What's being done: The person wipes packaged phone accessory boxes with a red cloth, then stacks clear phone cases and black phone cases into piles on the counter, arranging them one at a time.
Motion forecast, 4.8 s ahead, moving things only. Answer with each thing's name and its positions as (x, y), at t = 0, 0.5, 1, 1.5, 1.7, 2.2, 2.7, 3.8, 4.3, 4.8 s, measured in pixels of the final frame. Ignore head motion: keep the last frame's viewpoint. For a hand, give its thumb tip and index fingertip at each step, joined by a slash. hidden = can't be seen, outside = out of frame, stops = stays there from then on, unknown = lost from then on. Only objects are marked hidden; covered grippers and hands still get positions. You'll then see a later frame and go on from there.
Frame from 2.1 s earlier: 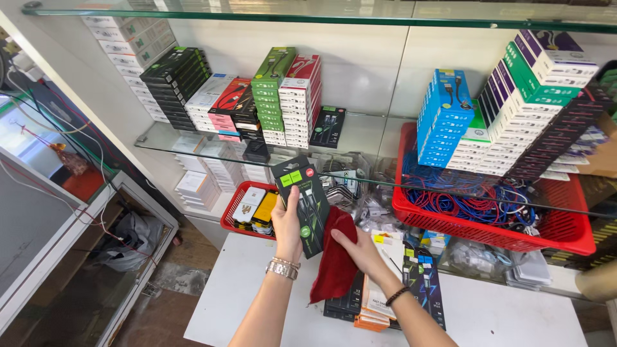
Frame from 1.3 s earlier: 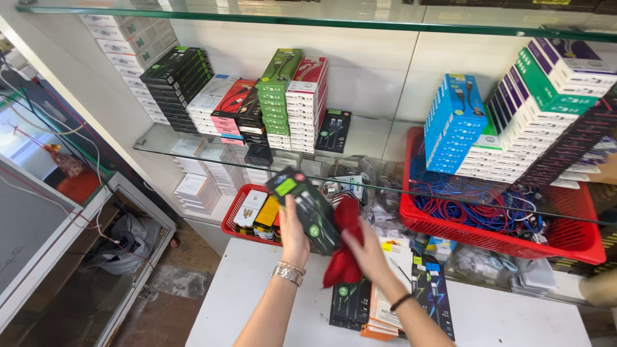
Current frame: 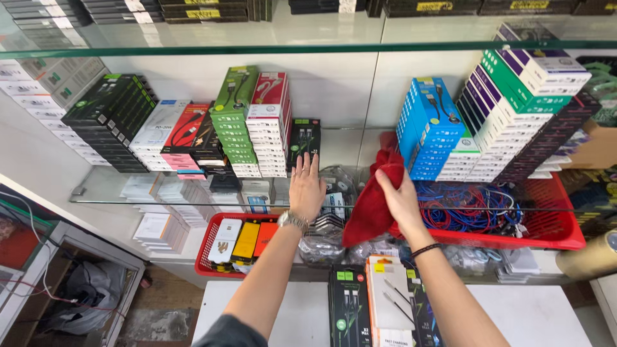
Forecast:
red cloth: (374, 198) (384, 229) (352, 281) (362, 277) (369, 271) (348, 293) (381, 186) (396, 220) (351, 303) (349, 262)
black and green cable box: (349, 307) (348, 308) (331, 288) (330, 268) (332, 261) (271, 230) (314, 194) (307, 140) stops
black and green cable box: hidden hidden (359, 336) (359, 336) (359, 336) (359, 336) (359, 336) (353, 317) (333, 267) (333, 288)
left hand: (324, 180)/(314, 158) (358, 303)/(329, 283) (325, 269)/(346, 262) (355, 295)/(347, 272) (358, 290)/(350, 275) (250, 233)/(261, 231) (297, 171)/(292, 165) (358, 291)/(328, 277) (318, 264)/(329, 260) (344, 282)/(329, 270)
right hand: (380, 172)/(382, 168) (395, 197)/(392, 187) (345, 289)/(357, 265) (351, 264)/(348, 240) (361, 252)/(352, 243) (340, 274)/(344, 253) (329, 212)/(328, 188) (394, 203)/(404, 193) (346, 300)/(358, 266) (342, 248)/(350, 223)

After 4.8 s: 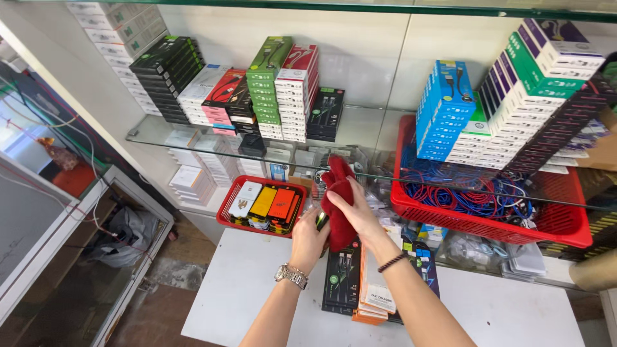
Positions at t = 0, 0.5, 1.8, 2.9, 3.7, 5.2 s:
red cloth: (338, 202) (346, 223) (385, 137) (368, 164) (351, 239) (333, 241)
black and green cable box: (322, 223) (322, 206) (323, 153) (324, 106) stops
black and green cable box: (341, 280) (341, 280) (341, 280) (341, 280) (326, 253) (304, 190)
left hand: (333, 221)/(322, 212) (324, 201)/(324, 198) (315, 136)/(312, 135) (342, 219)/(326, 220) (335, 249)/(330, 242) (293, 175)/(300, 168)
right hand: (334, 189)/(345, 172) (341, 196)/(337, 196) (347, 148)/(360, 125) (366, 164)/(373, 150) (358, 215)/(360, 208) (326, 209)/(325, 200)

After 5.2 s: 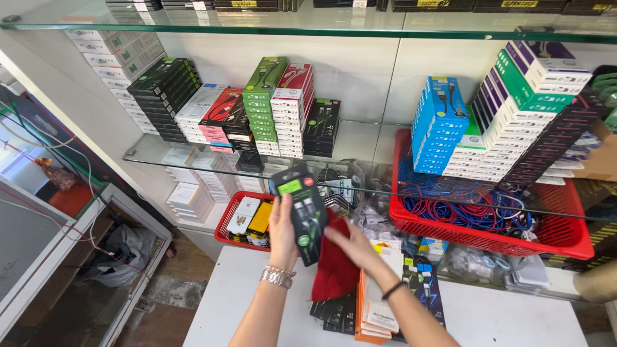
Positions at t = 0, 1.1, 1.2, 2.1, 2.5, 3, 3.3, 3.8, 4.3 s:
red cloth: (335, 260) (377, 141) (377, 141) (366, 163) (375, 205) (345, 231) (338, 231) (335, 272) (326, 208)
black and green cable box: (303, 212) (321, 115) (319, 113) (321, 117) stops
black and green cable box: (333, 310) (333, 310) (333, 310) (333, 310) (333, 276) (328, 264) (320, 253) (291, 240) (291, 214)
left hand: (291, 195)/(299, 187) (313, 144)/(310, 122) (312, 145)/(311, 122) (328, 216)/(320, 207) (342, 277)/(321, 263) (328, 243)/(334, 246) (330, 252)/(321, 237) (280, 219)/(285, 217) (292, 213)/(287, 203)
right hand: (326, 229)/(325, 218) (331, 119)/(345, 110) (327, 121)/(334, 108) (362, 177)/(362, 165) (395, 184)/(392, 181) (344, 224)/(353, 205) (337, 226)/(338, 212) (326, 259)/(330, 243) (313, 228)/(320, 209)

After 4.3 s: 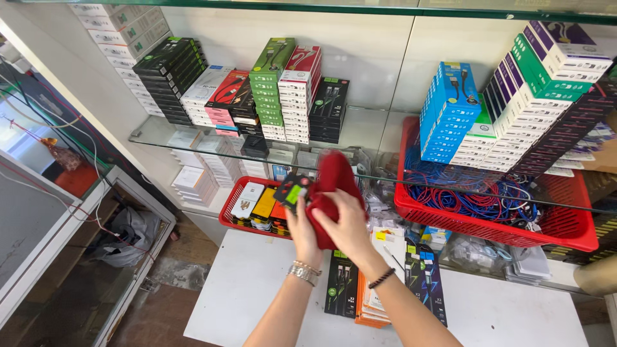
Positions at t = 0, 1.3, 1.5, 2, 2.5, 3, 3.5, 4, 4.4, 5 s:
red cloth: (334, 193) (373, 135) (373, 135) (365, 170) (376, 204) (368, 208) (358, 204) (323, 203) (343, 211) (381, 147)
black and green cable box: (297, 198) (326, 96) (327, 91) stops
black and green cable box: (341, 284) (341, 284) (341, 284) (341, 284) (336, 239) (339, 237) (342, 243) (299, 194) (321, 215) (323, 169)
left hand: (298, 198)/(293, 188) (316, 135)/(316, 106) (321, 138)/(318, 105) (344, 232)/(329, 226) (333, 222)/(332, 220) (330, 222)/(331, 216) (338, 214)/(336, 213) (292, 194)/(293, 184) (292, 186)/(295, 181) (300, 136)/(302, 135)
right hand: (319, 212)/(326, 194) (330, 117)/(337, 105) (336, 109)/(343, 95) (367, 170)/(375, 165) (383, 194)/(381, 190) (369, 189)/(375, 182) (362, 186)/(363, 179) (326, 208)/(333, 185) (342, 197)/(342, 189) (361, 148)/(372, 122)

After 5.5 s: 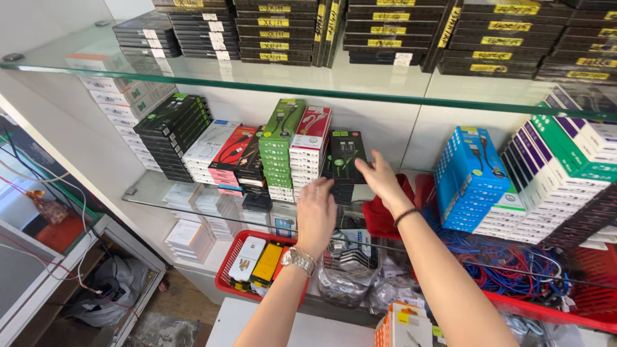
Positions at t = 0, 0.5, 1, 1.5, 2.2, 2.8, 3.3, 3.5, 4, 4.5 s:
stack of white and orange boxes: (405, 327) (405, 327) (405, 327) outside outside outside outside stops
left hand: (331, 198)/(328, 179) (340, 206)/(339, 173) (421, 328)/(422, 307) outside/(437, 344) outside/(339, 336) outside/(312, 340) outside outside outside (562, 345)/(528, 340)
right hand: (355, 159)/(370, 147) (352, 167)/(358, 157) (450, 286)/(441, 301) outside outside outside outside outside (601, 335)/(593, 341) (567, 321)/(552, 325)

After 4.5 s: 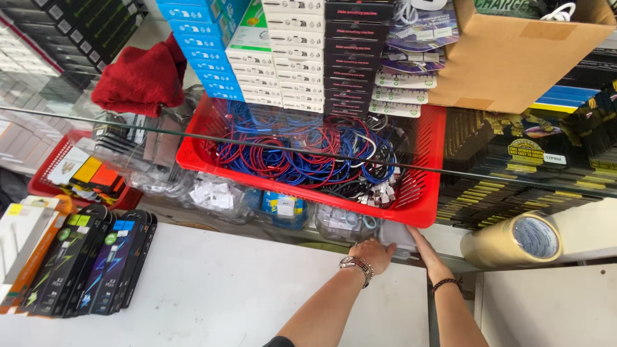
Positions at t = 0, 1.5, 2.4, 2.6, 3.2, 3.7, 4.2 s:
stack of white and orange boxes: (24, 251) (24, 251) (24, 251) (24, 251) (23, 256) outside outside
stack of black and lime cable boxes: (66, 262) (66, 262) (66, 262) (66, 262) (77, 262) (44, 255) (32, 275)
stack of black and blue cable boxes: (117, 264) (117, 264) (117, 264) (117, 264) (108, 266) (85, 272) (85, 272)
bundle of clear phone cases: (398, 237) (242, 282) (158, 280) (174, 284) (176, 282) (170, 279) (183, 276)
bundle of clear phone cases: hidden (228, 311) (142, 315) (154, 319) (145, 314) stops
left hand: (398, 243)/(374, 239) (212, 326)/(214, 309) (126, 260)/(155, 257) (154, 269)/(177, 255) (25, 249)/outside (26, 260)/outside (151, 291)/(153, 262)
right hand: (407, 217)/(407, 222) (241, 313)/(258, 286) (151, 273)/(209, 265) (165, 280)/(207, 269) (76, 275)/(100, 268) (113, 269)/(141, 241) (147, 294)/(177, 270)

